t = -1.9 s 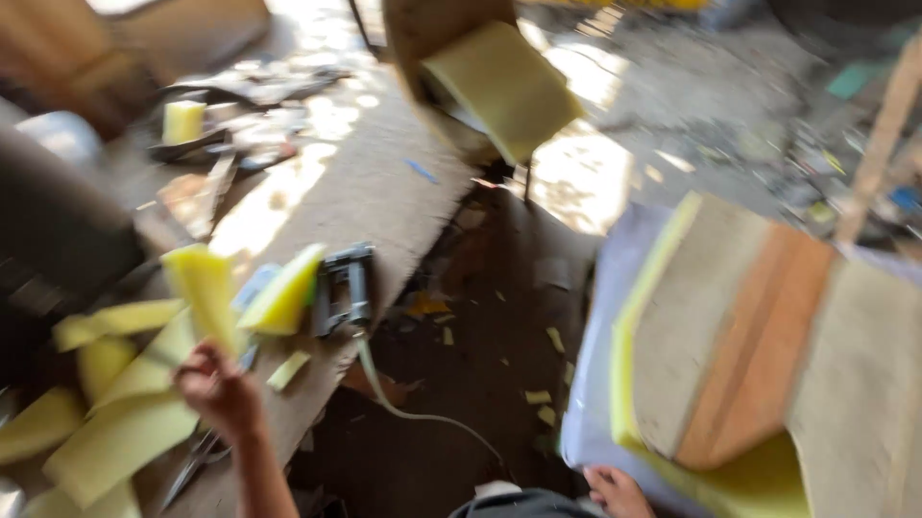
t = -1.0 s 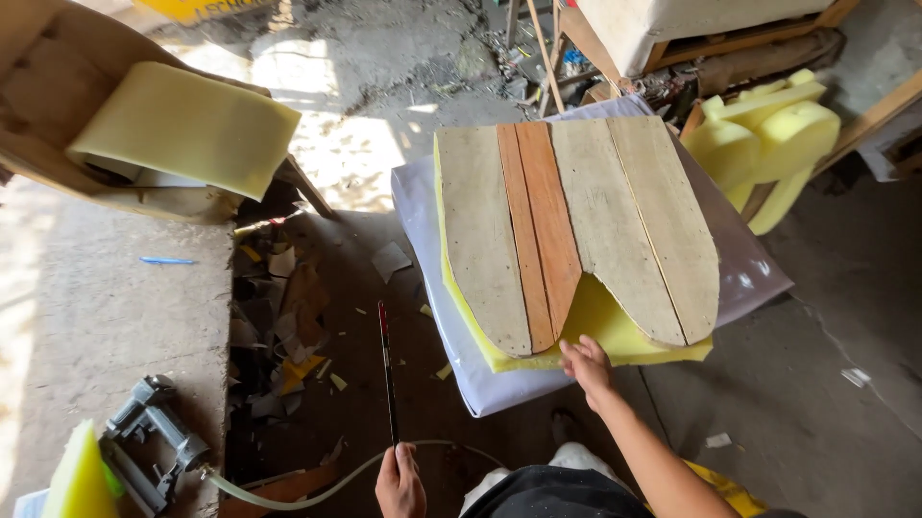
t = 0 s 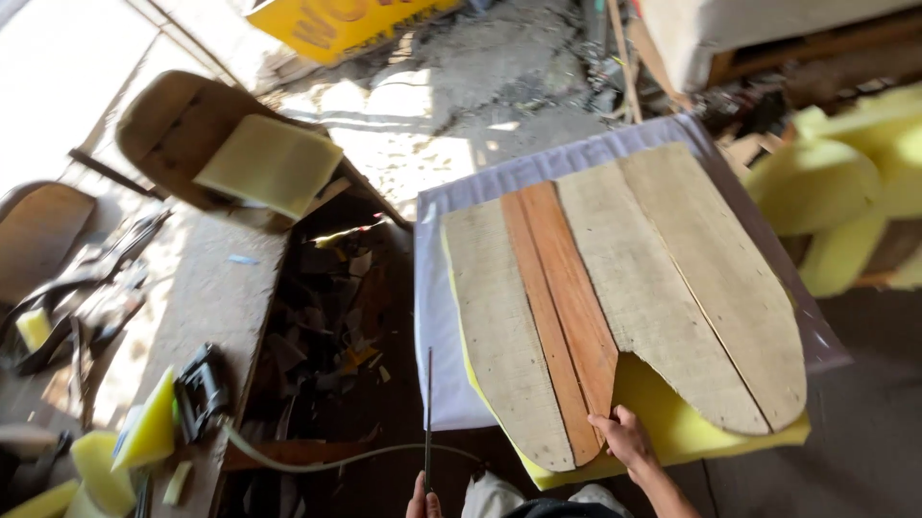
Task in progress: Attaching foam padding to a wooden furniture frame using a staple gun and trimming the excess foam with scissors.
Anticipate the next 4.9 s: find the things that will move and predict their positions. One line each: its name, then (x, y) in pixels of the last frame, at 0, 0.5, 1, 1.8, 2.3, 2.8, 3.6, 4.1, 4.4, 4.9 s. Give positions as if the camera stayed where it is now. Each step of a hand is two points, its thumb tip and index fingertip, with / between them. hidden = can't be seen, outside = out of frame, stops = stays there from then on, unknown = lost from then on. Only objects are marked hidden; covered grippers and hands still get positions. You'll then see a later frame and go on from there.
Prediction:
red-tipped hacksaw blade: (428, 417) (544, 332) (730, 417) (779, 446) (773, 440) (769, 446) (756, 427) (748, 410) (726, 403) (707, 385)
left hand: (431, 491)/(419, 472) (518, 409)/(516, 381) (661, 404)/(670, 395) (741, 436)/(750, 436) (746, 431)/(753, 431) (744, 441)/(752, 445) (722, 417)/(722, 424) (709, 391)/(713, 404) (704, 396)/(709, 401) (682, 373)/(684, 381)
right hand: (591, 414)/(608, 426) (635, 434)/(639, 448) (736, 475)/(746, 495) (738, 447)/(742, 459) (736, 448)/(737, 460) (733, 449)/(733, 461) (746, 452)/(739, 460) stops

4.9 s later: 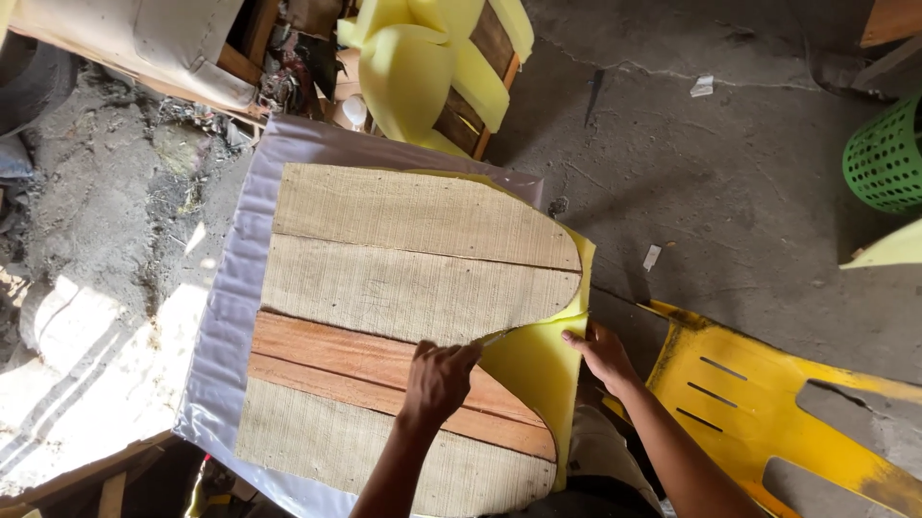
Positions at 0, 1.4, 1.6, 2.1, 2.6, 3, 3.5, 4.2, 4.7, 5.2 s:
wooden seat panel with foam backing: (411, 331) (391, 332) (397, 330) (405, 338) (415, 361) (410, 362) stops
red-tipped hacksaw blade: (493, 338) (486, 340) hidden hidden hidden hidden hidden (507, 397) (502, 392) (496, 396)
left hand: (471, 354)/(480, 354) (494, 343)/(476, 335) (490, 389)/(470, 378) (455, 516)/(477, 507) outside (512, 399)/(505, 388) (525, 387)/(522, 389) (504, 402)/(503, 403) (494, 396)/(493, 398) (483, 402)/(480, 399)
right hand: (562, 334)/(571, 332) (535, 234)/(555, 212) (532, 240)/(553, 221) (534, 243)/(543, 239) (565, 277)/(592, 276) (582, 286)/(594, 262) (580, 374)/(591, 356) (591, 384)/(597, 367) (593, 390)/(595, 373) (593, 393)/(594, 378)

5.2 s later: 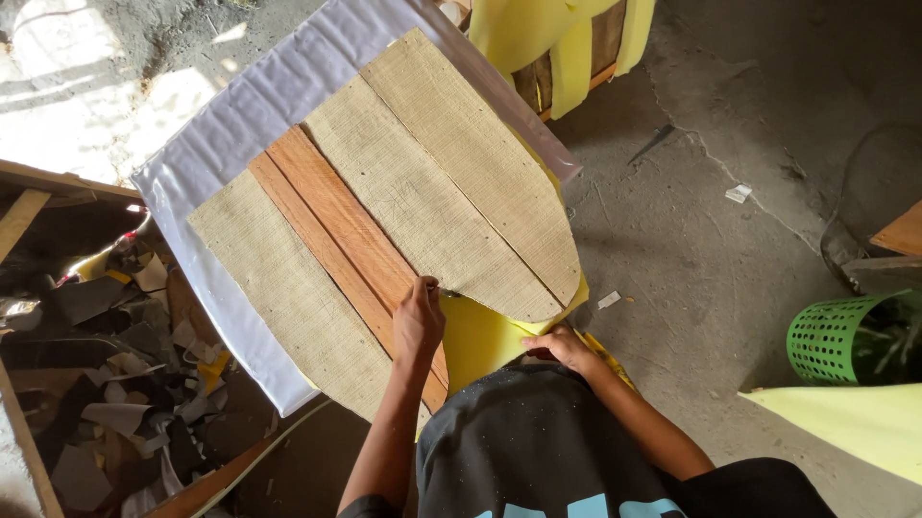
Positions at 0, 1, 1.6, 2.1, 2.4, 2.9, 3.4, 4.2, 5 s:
red-tipped hacksaw blade: (449, 294) (445, 294) (443, 295) (435, 295) (433, 302) (430, 304) (432, 309) (436, 321) (434, 324)
left hand: (437, 292)/(436, 289) (438, 292)/(434, 293) (434, 299)/(430, 303) (424, 302)/(421, 310) (430, 311)/(428, 323) (432, 313)/(425, 333) (432, 323)/(428, 344) (443, 337)/(440, 350) (445, 351)/(443, 356)

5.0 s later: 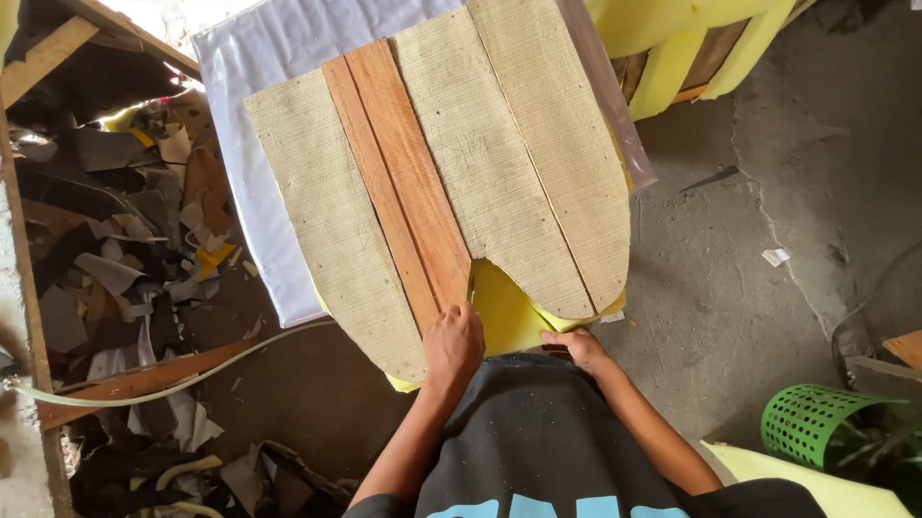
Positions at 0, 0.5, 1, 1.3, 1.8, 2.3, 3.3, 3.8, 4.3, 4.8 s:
red-tipped hacksaw blade: (471, 289) (469, 301) (466, 317) (465, 318) (456, 338) hidden hidden hidden hidden hidden
left hand: (474, 319)/(469, 323) (468, 337)/(462, 346) (464, 357)/(461, 360) (468, 350)/(466, 351) (460, 370)/(456, 376) (469, 353)/(465, 359) (462, 371)/(464, 372) (461, 375)/(461, 373) (467, 375)/(463, 372) (466, 370)/(469, 377)

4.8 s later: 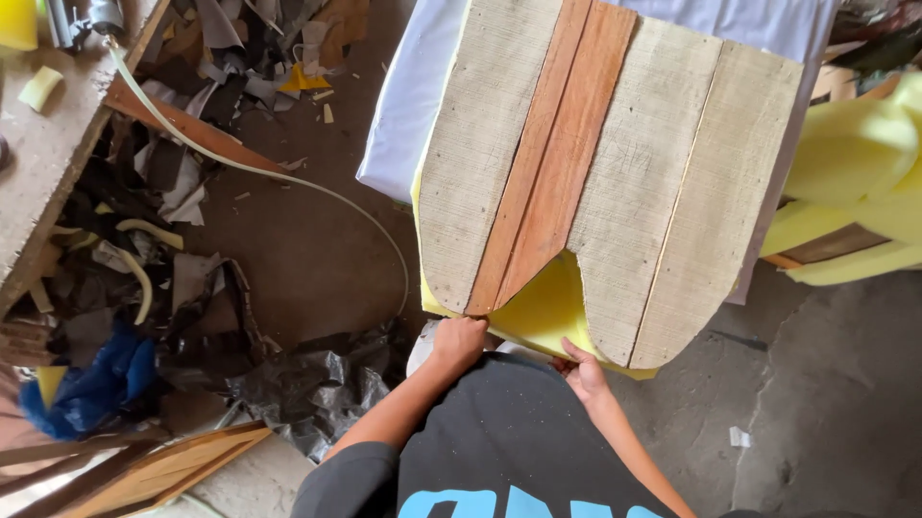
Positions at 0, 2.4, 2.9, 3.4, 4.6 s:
red-tipped hacksaw blade: hidden (367, 297) (252, 275) (133, 216) outside
triangular yellow foam wedge: hidden (523, 213) (379, 200) (248, 187) outside
left hand: (481, 330)/(478, 338) (337, 331)/(334, 345) (235, 332)/(248, 344) (187, 278)/(181, 294) outside
right hand: (561, 336)/(560, 342) (525, 238)/(519, 277) unknown

